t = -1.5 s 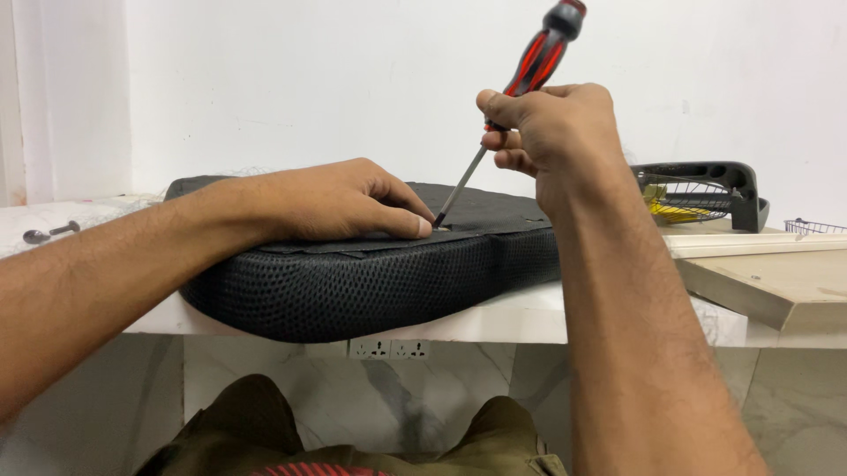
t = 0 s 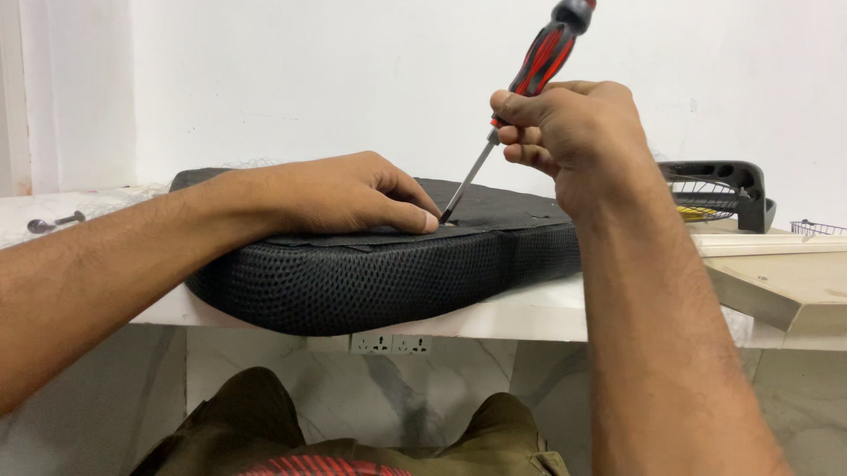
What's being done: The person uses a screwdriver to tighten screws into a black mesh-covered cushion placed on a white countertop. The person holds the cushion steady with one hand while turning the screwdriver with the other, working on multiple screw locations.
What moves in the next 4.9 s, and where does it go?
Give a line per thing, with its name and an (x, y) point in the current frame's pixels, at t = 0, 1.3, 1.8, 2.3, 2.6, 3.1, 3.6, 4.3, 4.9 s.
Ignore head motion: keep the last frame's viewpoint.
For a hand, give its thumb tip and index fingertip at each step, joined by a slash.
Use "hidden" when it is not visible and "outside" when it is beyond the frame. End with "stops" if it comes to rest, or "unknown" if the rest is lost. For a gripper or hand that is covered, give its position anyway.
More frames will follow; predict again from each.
red and black screwdriver: (519, 97) (513, 92) (513, 105) (503, 94) (506, 101) (511, 104) (514, 110) (511, 99) (709, 212)
right hand: (501, 97)/(504, 110) (495, 93)/(508, 99) (505, 100)/(505, 111) (488, 98)/(505, 100) (492, 92)/(494, 99) (494, 96)/(506, 108) (498, 97)/(498, 115) (481, 98)/(497, 118) (665, 225)/(702, 236)

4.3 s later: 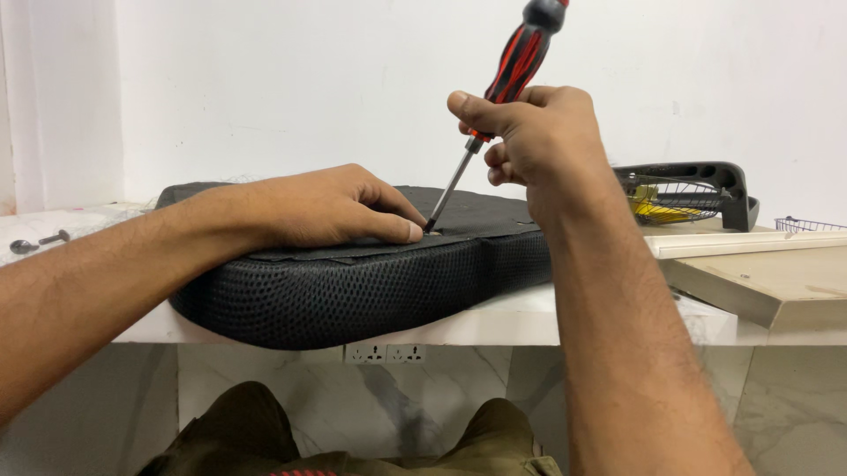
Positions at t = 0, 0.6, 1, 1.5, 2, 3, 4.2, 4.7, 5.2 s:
red and black screwdriver: (492, 106) (691, 211) (686, 255) (682, 264) (648, 182) (497, 175) (495, 194) stops
black mesh-covered seat cushion: (367, 263) (367, 263) (367, 263) (367, 263) (364, 254) (309, 248) (302, 243) stops
small black screw: (663, 291) (663, 291) (663, 291) hidden hidden (464, 192) (451, 211) stops
left hand: (421, 235)/(416, 227) (416, 231)/(418, 223) (418, 231)/(417, 223) (432, 252)/(403, 221) (415, 325)/(387, 255) (418, 210)/(421, 200) (438, 215)/(442, 215) (433, 213)/(441, 209) (448, 205)/(443, 202)
right hand: (462, 105)/(480, 125) (649, 225)/(684, 235) (651, 271)/(682, 266) (656, 279)/(682, 270) (604, 176)/(595, 177) (456, 177)/(465, 179) (455, 201)/(459, 201) (456, 208)/(460, 207) (459, 211)/(463, 210)

